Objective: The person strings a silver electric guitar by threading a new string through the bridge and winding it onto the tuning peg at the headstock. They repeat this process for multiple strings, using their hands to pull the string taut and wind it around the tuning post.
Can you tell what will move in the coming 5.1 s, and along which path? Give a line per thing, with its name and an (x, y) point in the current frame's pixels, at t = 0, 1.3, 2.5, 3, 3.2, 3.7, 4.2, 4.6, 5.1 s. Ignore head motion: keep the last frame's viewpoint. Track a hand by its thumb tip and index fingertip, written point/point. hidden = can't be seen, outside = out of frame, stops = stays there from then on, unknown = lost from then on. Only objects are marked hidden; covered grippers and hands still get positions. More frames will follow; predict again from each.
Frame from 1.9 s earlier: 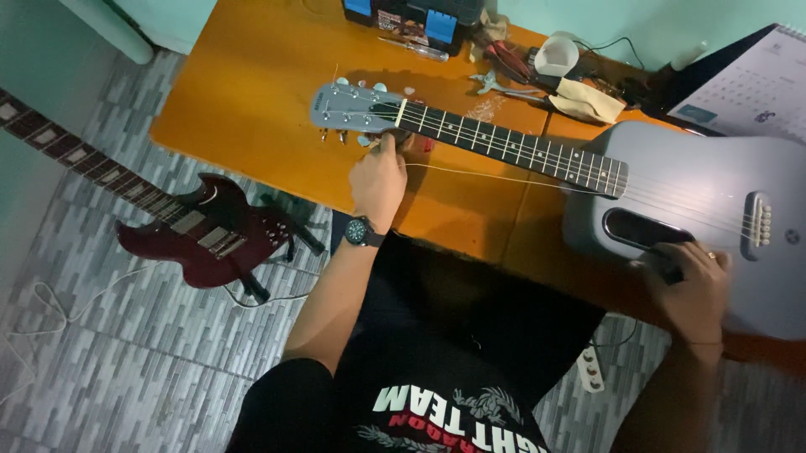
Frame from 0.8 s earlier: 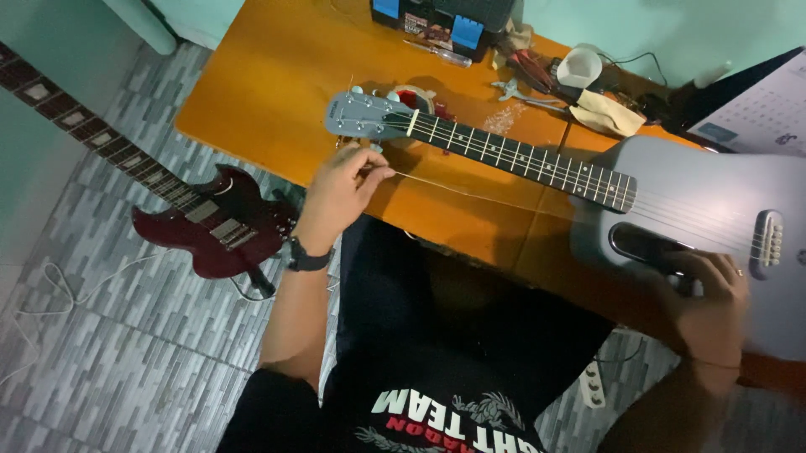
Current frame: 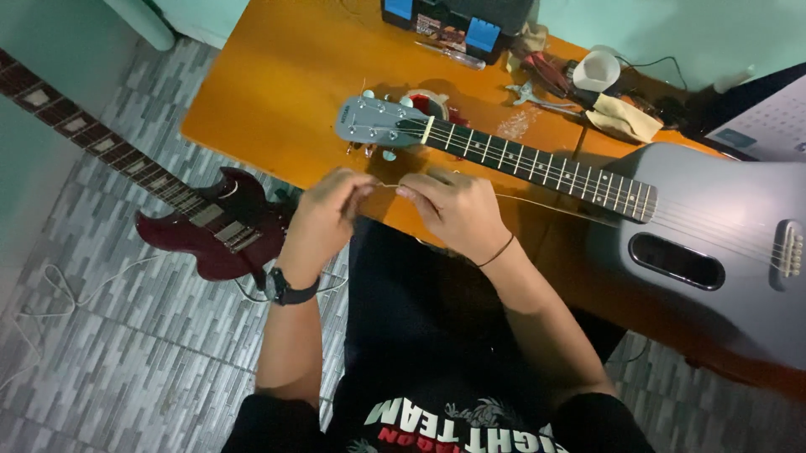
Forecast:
new guitar string: (548, 206) (532, 198) (567, 201) (595, 213) (596, 214) (585, 210) (580, 214) (581, 217) (587, 226)
left hand: (366, 191)/(373, 187) (379, 151)/(380, 156) (381, 138)/(382, 135) (387, 138)/(380, 136) (366, 139)/(355, 136) (352, 132)/(347, 123) (343, 138)/(348, 127) (346, 142)/(350, 133) (376, 142)/(369, 134)
right hand: (408, 186)/(399, 186) (410, 157)/(410, 155) (423, 132)/(431, 136) (416, 135)/(425, 129) (412, 138)/(423, 131) (366, 128)/(374, 123) (360, 133)/(364, 129) (356, 128)/(362, 132) (385, 103)/(389, 108)

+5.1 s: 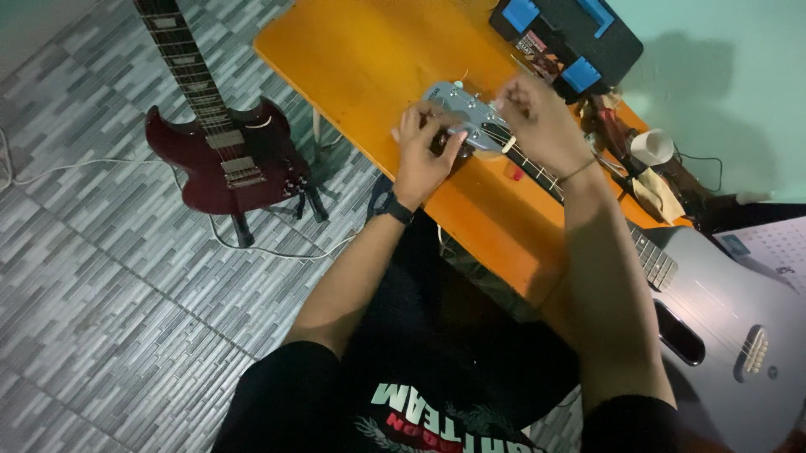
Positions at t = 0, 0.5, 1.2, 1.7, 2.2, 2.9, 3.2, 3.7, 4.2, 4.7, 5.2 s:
new guitar string: (649, 279) (634, 263) (621, 250) (606, 243) (598, 244) (599, 246) (599, 245) (598, 246) (594, 237) (595, 249) (598, 247)
left hand: (468, 134)/(463, 124) (479, 146)/(480, 141) (478, 144)/(475, 140) (471, 138)/(477, 129) (470, 137)/(475, 129) (473, 140)/(478, 129) (470, 140)/(476, 131) (466, 132)/(470, 128) (474, 127)/(466, 133) (462, 135)/(466, 116) (475, 114)/(468, 110)
right hand: (497, 101)/(497, 108) (487, 156)/(493, 152) (488, 147)/(490, 152) (489, 145)/(495, 147) (487, 146)/(493, 143) (485, 144)/(493, 143) (488, 144)/(493, 144) (483, 137)/(488, 141) (487, 137)/(492, 133) (479, 133)/(483, 129) (488, 134)/(491, 135)

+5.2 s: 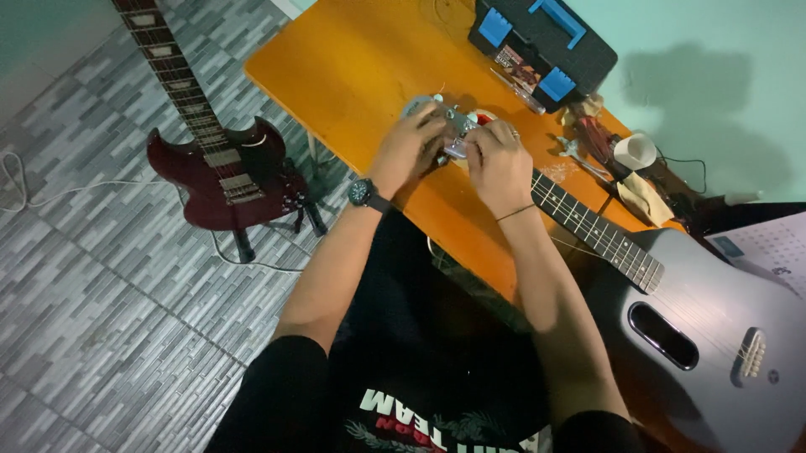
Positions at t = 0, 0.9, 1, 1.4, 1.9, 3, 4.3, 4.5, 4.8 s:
new guitar string: (579, 249) (588, 265) (591, 268) (589, 269) (584, 270) (559, 256) (579, 261) (582, 265) (604, 268)
left hand: (453, 124)/(446, 120) (443, 137)/(438, 126) (441, 140)/(440, 124) (442, 128)/(423, 95) (435, 137)/(439, 123) (443, 128)/(440, 113) (420, 135)/(419, 99) (416, 133)/(417, 106) (414, 124)/(418, 118)
right hand: (469, 142)/(472, 143) (474, 149)/(483, 169) (470, 147)/(480, 165) (466, 148)/(460, 150) (464, 139)/(454, 139) (468, 152)/(467, 150) (475, 151)/(470, 148) (486, 158)/(475, 157) (504, 164)/(497, 163)

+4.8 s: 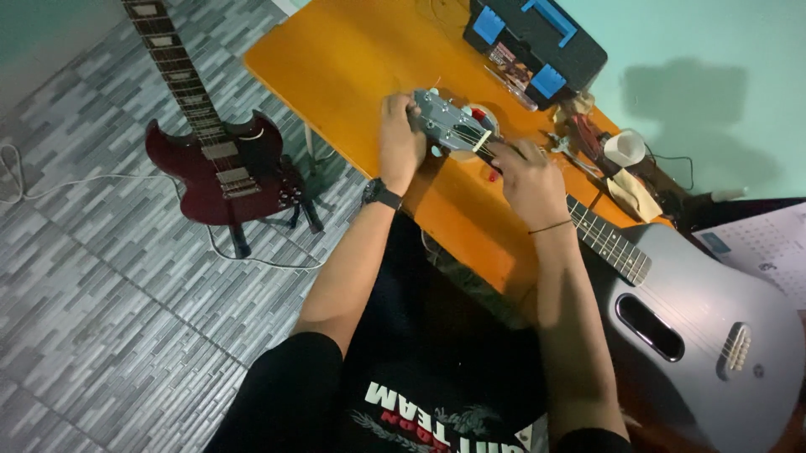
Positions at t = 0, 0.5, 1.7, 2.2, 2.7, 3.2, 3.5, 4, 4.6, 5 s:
new guitar string: (588, 245) (585, 227) (621, 215) stops
red peg winder: (491, 174) (491, 174) (491, 174) (491, 174) (491, 174) (504, 181) (488, 189) (433, 180) (418, 149) (426, 151)
left hand: (410, 118)/(414, 112) (414, 108)/(412, 113) (418, 122)/(418, 128) (411, 104)/(410, 110) (416, 116)/(414, 120) (424, 109)/(420, 113) (432, 120)/(422, 119) (441, 186)/(440, 181) (419, 159)/(413, 161) (419, 161)/(414, 161)
right hand: (497, 158)/(491, 157) (503, 165)/(488, 160) (525, 193)/(550, 166) (517, 183)/(541, 155) (489, 198)/(498, 186) (497, 198)/(499, 178) (497, 211)/(493, 203) (435, 213)/(433, 197) (455, 147)/(468, 112) (497, 165)/(513, 125)

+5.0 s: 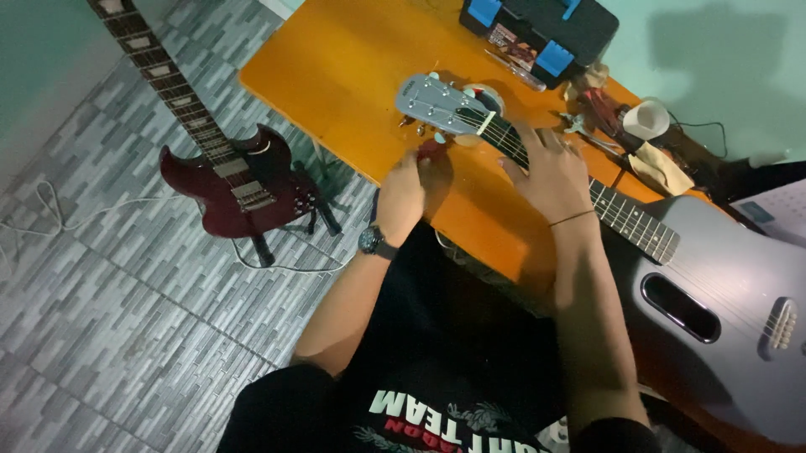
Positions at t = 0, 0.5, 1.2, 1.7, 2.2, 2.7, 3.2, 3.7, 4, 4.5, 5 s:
new guitar string: (604, 221) (604, 221) (604, 221) (604, 221) (598, 217) (581, 209) (573, 200) (611, 227) (615, 230) (608, 226) (607, 225)
red peg winder: (429, 151) (428, 142) (447, 144) (439, 143) (432, 138) (431, 141) (420, 147) (439, 147) (441, 146) (434, 137) (431, 134)
left hand: (423, 163)/(419, 162) (418, 155)/(402, 140) (451, 164)/(451, 156) (434, 177)/(430, 155) (418, 158)/(416, 152) (433, 153)/(419, 158) (425, 154)/(415, 153) (442, 171)/(431, 171) (454, 170)/(451, 161) (416, 166)/(416, 155) (401, 152)/(406, 130)
right hand: (504, 159)/(517, 115) (505, 160)/(518, 124) (504, 160)/(522, 125) (505, 162)/(522, 126) (512, 159)/(500, 135) (446, 127)/(441, 120) (434, 117)/(423, 106) (438, 101)/(439, 101) (440, 98)/(442, 101) (446, 95)/(445, 95) (447, 96)/(447, 99)

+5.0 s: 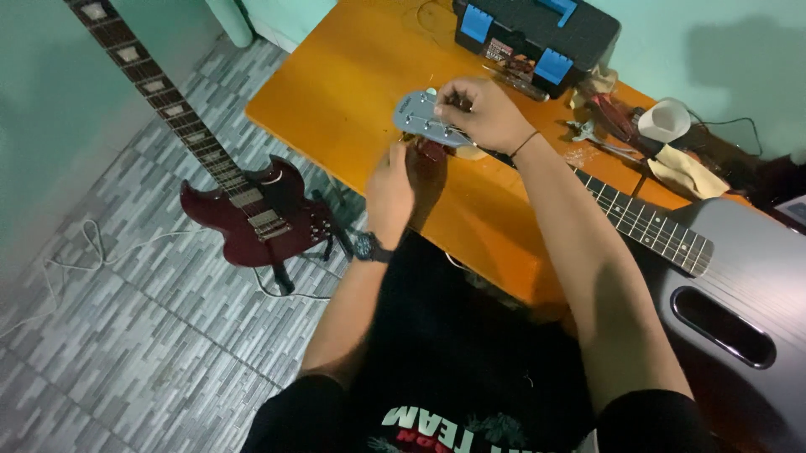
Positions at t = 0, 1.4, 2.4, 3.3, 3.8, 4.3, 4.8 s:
new guitar string: (625, 233) (625, 235) (625, 232) (621, 234) (597, 219) (594, 216) (613, 230)
left hand: (399, 168)/(402, 146) (427, 150)/(420, 150) (431, 171)/(450, 134) (444, 186)/(454, 125) stops
right hand: (439, 108)/(439, 111) (439, 111)/(441, 114) (437, 117)/(439, 120) (523, 166)/(537, 169) (554, 197)/(561, 195) (550, 193)/(560, 196) (518, 172)/(521, 176)

